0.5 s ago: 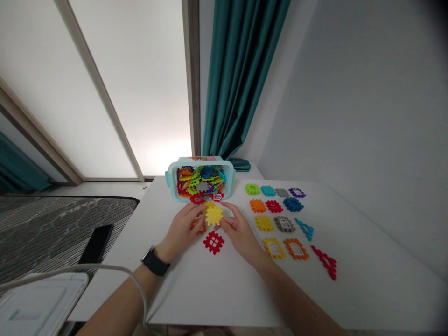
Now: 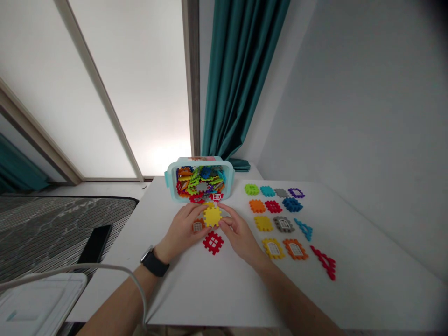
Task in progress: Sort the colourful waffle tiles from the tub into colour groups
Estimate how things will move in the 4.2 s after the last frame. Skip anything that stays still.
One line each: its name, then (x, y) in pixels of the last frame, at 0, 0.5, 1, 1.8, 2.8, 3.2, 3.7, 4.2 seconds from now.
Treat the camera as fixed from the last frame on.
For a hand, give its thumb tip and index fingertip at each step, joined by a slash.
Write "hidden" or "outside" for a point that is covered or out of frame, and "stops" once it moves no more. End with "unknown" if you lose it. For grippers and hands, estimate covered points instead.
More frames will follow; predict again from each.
solid yellow waffle tile: (212, 216) (214, 218) (212, 221) (229, 231) (246, 231) (258, 237) (266, 225) (267, 220)
left hand: (209, 226)/(209, 208) (210, 228)/(210, 211) (208, 230)/(209, 213) (225, 241)/(223, 226) (237, 232)/(238, 234) (247, 245)/(251, 233) (265, 240)/(265, 217) (257, 229)/(258, 215)
right hand: (219, 222)/(217, 206) (222, 224)/(218, 209) (223, 230)/(213, 214) (239, 242)/(230, 231) (254, 230)/(251, 233) (266, 247)/(261, 231) (274, 236)/(267, 219) (277, 228)/(269, 217)

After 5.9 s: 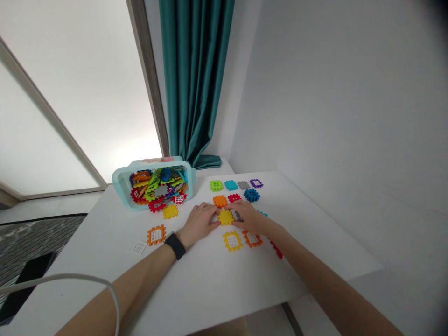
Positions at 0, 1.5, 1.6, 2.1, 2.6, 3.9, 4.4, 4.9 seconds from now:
red waffle tile with four-pane window: (171, 252) (171, 252) (171, 252) (177, 237) (179, 231) (174, 231) (168, 228) (170, 231)
orange frame tile with white window: (156, 235) (156, 235) (155, 235) (161, 229) (166, 226) hidden (165, 227) (165, 227)
left hand: (219, 224)/(219, 218) (159, 229)/(164, 227) (151, 238)/(157, 232) (146, 246)/(153, 236) (154, 235)/(158, 227) (169, 243)/(169, 225) stops
right hand: (233, 224)/(224, 213) (194, 233)/(188, 229) (185, 244)/(178, 238) (180, 248)/(176, 237) (188, 239)/(177, 228) (179, 229)/(177, 221) (180, 239)/(170, 220) (179, 241)/(172, 219)

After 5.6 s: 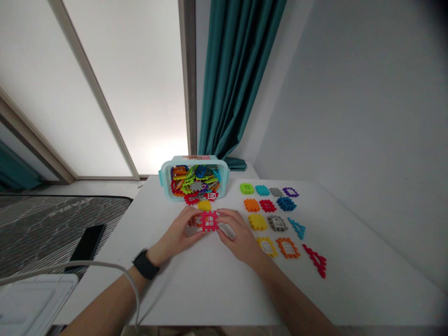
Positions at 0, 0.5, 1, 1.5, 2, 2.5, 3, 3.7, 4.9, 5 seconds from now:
red waffle tile with four-pane window: (209, 221) (211, 226) (211, 228) (213, 225) (210, 227) (214, 229) (250, 219) (269, 204) stops
left hand: (204, 232)/(205, 215) (207, 224)/(204, 229) (205, 223)/(207, 231) (208, 233)/(210, 223) (208, 239)/(208, 222) (214, 243)/(214, 226) (249, 230)/(247, 215) (260, 204)/(260, 204) stops
right hand: (221, 231)/(214, 223) (216, 228)/(212, 222) (217, 222)/(213, 221) (220, 227)/(216, 228) (218, 236)/(210, 226) (219, 239)/(211, 228) (256, 226)/(247, 217) (275, 209)/(267, 202) (274, 211)/(265, 206) (273, 210)/(265, 206)

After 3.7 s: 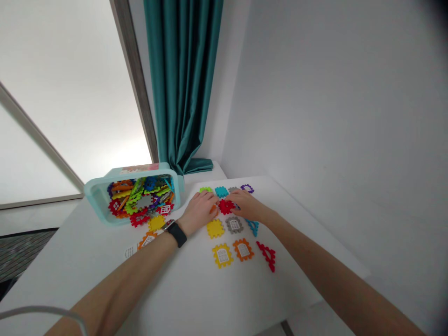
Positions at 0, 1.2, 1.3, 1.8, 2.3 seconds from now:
left hand: (216, 209)/(217, 208) (216, 207)/(217, 208) (216, 208)/(216, 208) (215, 207)/(215, 208) (197, 213)/(198, 214)
right hand: (233, 210)/(225, 204) (231, 212)/(224, 209) (231, 212)/(224, 209) (230, 211)/(223, 204) (212, 218)/(204, 216)

